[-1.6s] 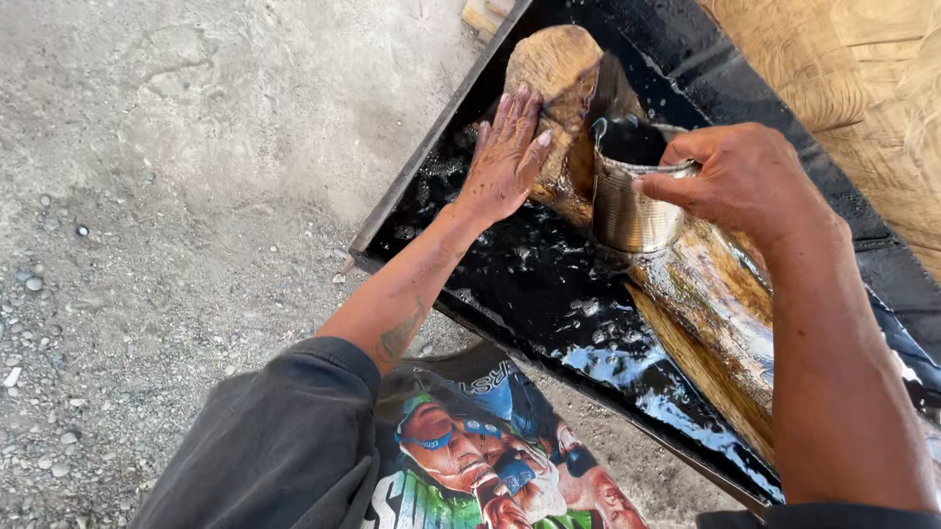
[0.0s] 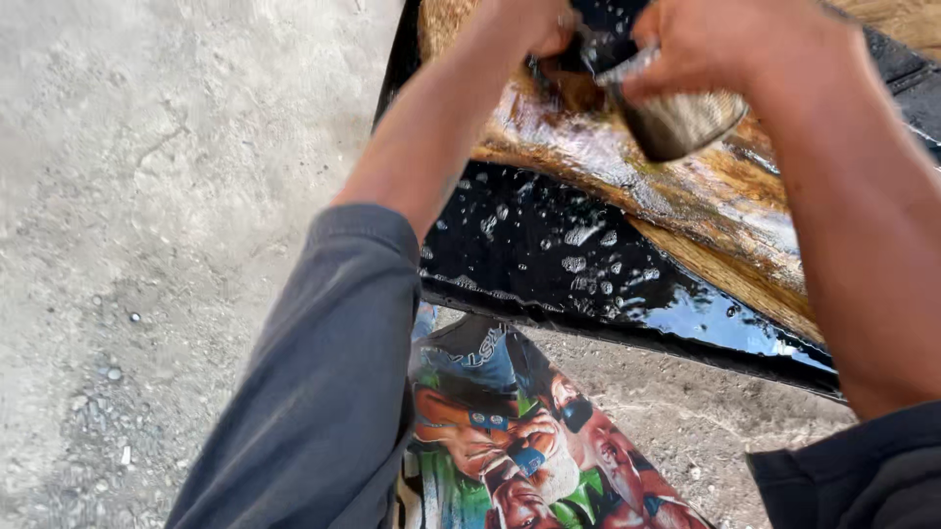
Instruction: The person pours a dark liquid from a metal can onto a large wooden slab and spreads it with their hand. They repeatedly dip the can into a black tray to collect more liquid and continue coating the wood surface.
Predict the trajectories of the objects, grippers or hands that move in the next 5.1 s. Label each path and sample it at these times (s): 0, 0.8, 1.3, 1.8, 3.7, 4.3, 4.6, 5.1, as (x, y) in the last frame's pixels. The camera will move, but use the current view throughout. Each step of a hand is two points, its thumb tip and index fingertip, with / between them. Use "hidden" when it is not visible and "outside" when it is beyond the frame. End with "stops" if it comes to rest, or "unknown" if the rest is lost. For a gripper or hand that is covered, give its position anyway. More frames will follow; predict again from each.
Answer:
ribbed metal can: (676, 100) (566, 249) (618, 278) (590, 185) (701, 213) (493, 229) (511, 233) (528, 219)
left hand: (569, 38)/(554, 51) (598, 35)/(551, 59) (627, 121)/(619, 62) (504, 88)/(486, 33) (427, 73)/(435, 53) (396, 65)/(416, 88) (399, 67)/(420, 92) (411, 70)/(408, 72)
right hand: (634, 99)/(653, 48) (570, 274)/(568, 267) (611, 266)/(628, 253) (585, 190)/(594, 164) (762, 198)/(742, 184) (529, 227)/(519, 234) (538, 231)/(533, 241) (554, 196)/(557, 207)

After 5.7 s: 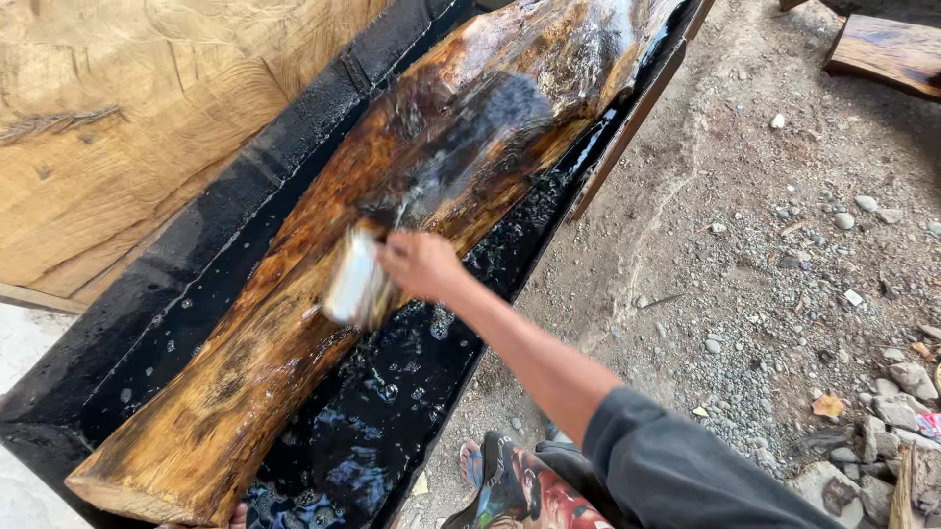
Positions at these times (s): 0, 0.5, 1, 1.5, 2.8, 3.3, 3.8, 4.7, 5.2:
ribbed metal can: (357, 279) (394, 395) (403, 371) (301, 427) (375, 449) (389, 390) (490, 193) (619, 1) outside
left hand: (146, 485)/(175, 472) (184, 455)/(205, 445) (163, 500)/(186, 481) (199, 455)/(135, 487) (190, 464)/(148, 475) unknown
right hand: (377, 255)/(384, 260) (397, 360)/(416, 367) (400, 359)/(411, 353) (276, 437)/(287, 402) (366, 423)/(377, 424) (397, 371)/(397, 371) (502, 186)/(494, 187) outside outside

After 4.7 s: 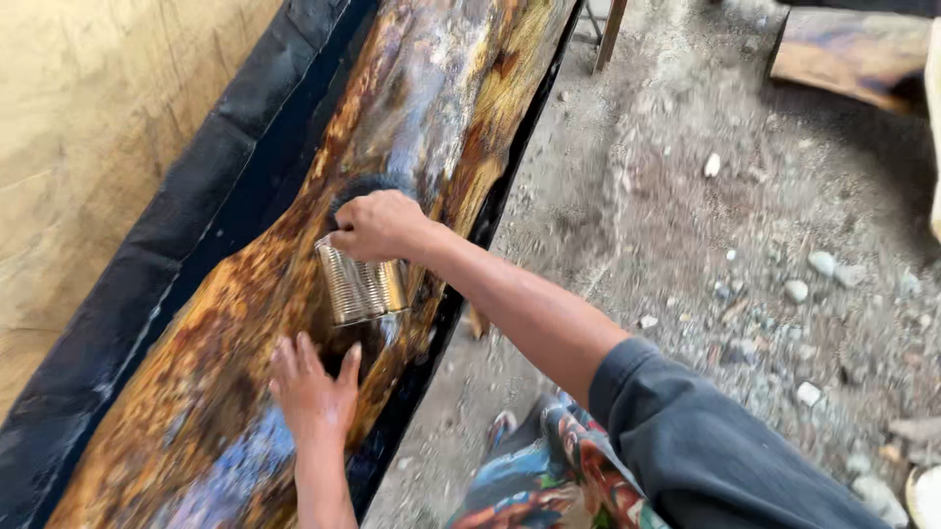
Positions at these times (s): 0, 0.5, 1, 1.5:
ribbed metal can: (362, 272) (432, 19) outside outside
left hand: (358, 351)/(299, 332) (360, 356)/(292, 363) unknown
right hand: (330, 241)/(346, 234) outside outside outside

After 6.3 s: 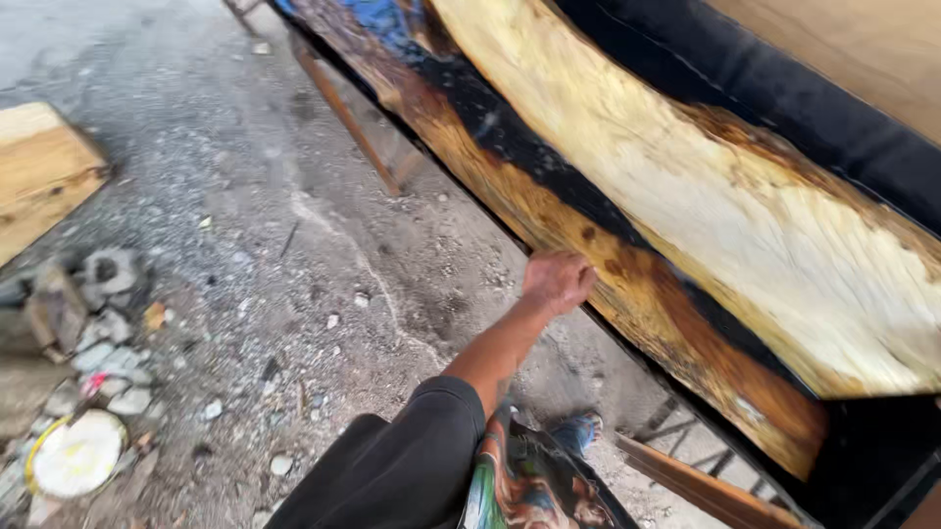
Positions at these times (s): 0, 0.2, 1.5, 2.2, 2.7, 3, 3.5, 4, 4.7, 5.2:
ribbed metal can: hidden hidden hidden outside (578, 29) (625, 37) (731, 113) outside (855, 278) (560, 31)
left hand: (595, 263)/(582, 268) (599, 265)/(583, 267) (594, 261)/(569, 267) (444, 136)/(438, 145) (447, 119)/(442, 126) (442, 128)/(435, 134) (466, 163)/(453, 165) (475, 140)/(467, 143) (481, 128)/(466, 136) (479, 137)/(470, 144)

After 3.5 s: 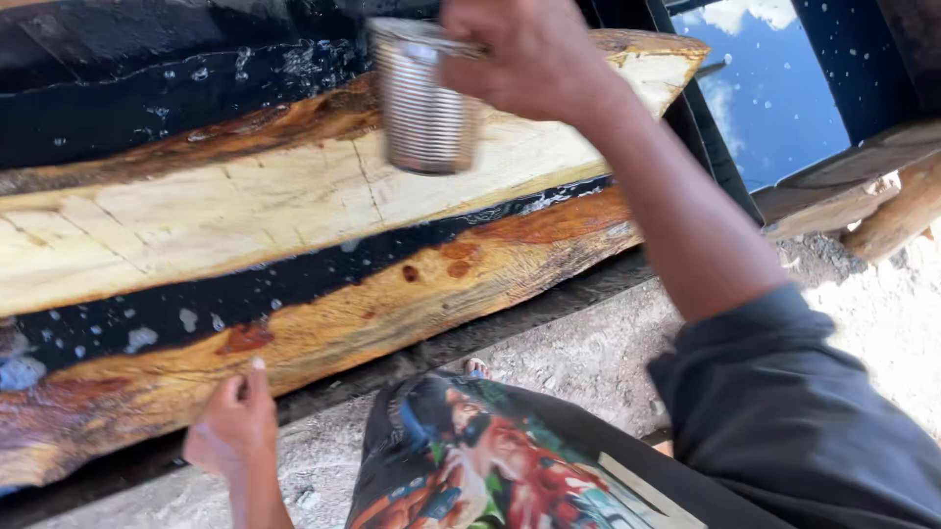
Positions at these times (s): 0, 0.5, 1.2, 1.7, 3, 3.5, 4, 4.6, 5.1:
ribbed metal can: (426, 97) (681, 95) (583, 87) (138, 191) hidden outside (82, 271) (391, 108) (418, 97)
left hand: (244, 368)/(234, 384) (230, 358)/(226, 369) (220, 348)/(219, 372) (228, 352)/(230, 367) (274, 353)/(274, 371) (267, 347)/(259, 366) (251, 352)/(243, 368) (239, 355)/(231, 375) (234, 358)/(228, 377)
right hand: (437, 74)/(460, 53) (643, 76)/(659, 32) (535, 75)/(553, 47) (134, 183)/(135, 155) outside (32, 4)/(37, 5) (87, 228)/(125, 239) (447, 87)/(439, 90) (479, 77)/(454, 86)

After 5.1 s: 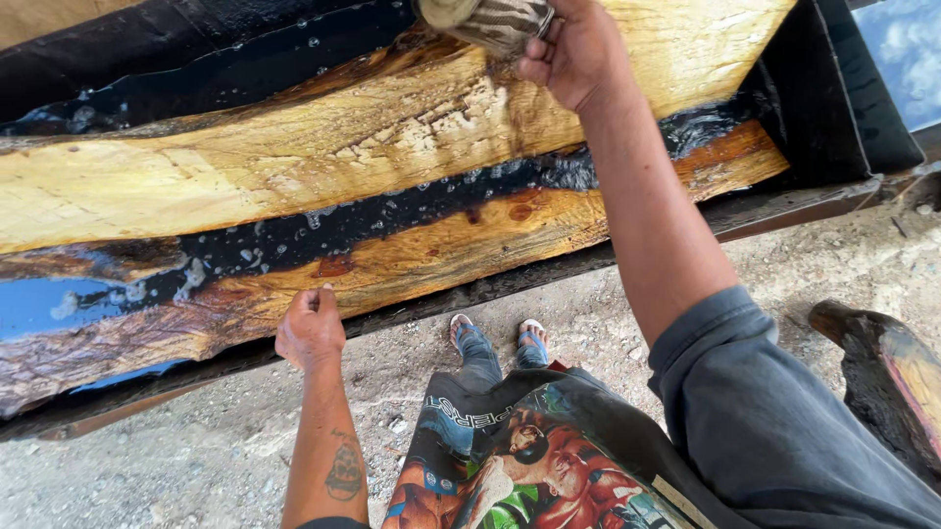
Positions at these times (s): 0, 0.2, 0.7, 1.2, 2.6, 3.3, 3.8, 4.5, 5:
ribbed metal can: (485, 18) (417, 123) (311, 196) (104, 78) (149, 125) (401, 42) (324, 24) (221, 61) (172, 78)
left hand: (329, 280)/(325, 297) (333, 282)/(323, 291) (302, 223)/(290, 207) (106, 93)/(114, 89) (164, 129)/(152, 99) (455, 56)/(443, 9) (352, 21)/outside (144, 137)/(143, 128) (159, 81)/(173, 77)
right hand: outside/(523, 1) (467, 110)/(462, 119) (388, 228)/(396, 181) (507, 262)/(517, 271) (479, 250)/(488, 268) (479, 251)/(488, 263) (480, 255)/(488, 269) (483, 263)/(492, 279) (479, 266)/(486, 281)

